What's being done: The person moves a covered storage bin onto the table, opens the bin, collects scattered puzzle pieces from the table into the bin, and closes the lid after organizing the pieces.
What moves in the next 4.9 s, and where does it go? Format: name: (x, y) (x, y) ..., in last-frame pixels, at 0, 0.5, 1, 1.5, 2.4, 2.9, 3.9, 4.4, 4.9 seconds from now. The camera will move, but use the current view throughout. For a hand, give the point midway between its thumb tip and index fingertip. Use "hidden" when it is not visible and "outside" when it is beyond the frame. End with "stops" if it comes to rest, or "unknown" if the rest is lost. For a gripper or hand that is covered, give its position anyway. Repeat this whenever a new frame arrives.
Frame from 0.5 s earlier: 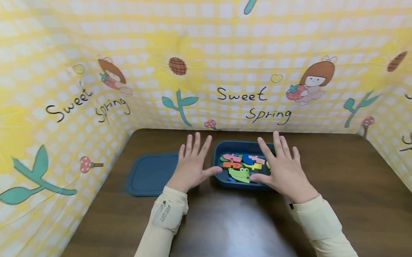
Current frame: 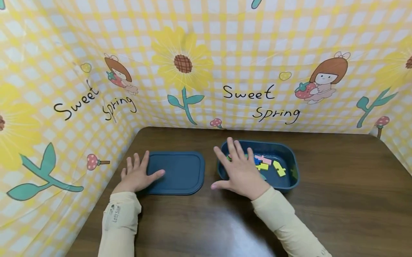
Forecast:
dark blue plastic lid: (170, 173) (170, 173) (170, 173) (167, 171) (165, 169) (164, 166) (180, 148) (202, 147) (227, 149)
left hand: (152, 160) (139, 174) (138, 179) (138, 179) (135, 178) (134, 177) (146, 157) (166, 158) (187, 158)

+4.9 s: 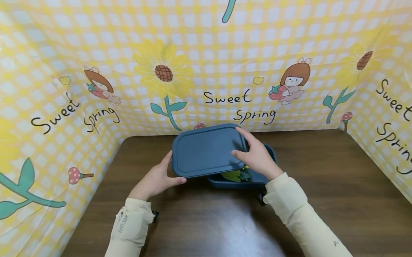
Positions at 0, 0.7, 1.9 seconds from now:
dark blue plastic lid: (209, 151) (237, 159) (239, 161)
left hand: (173, 163) (200, 167) (204, 166)
right hand: (226, 138) (255, 148) (257, 156)

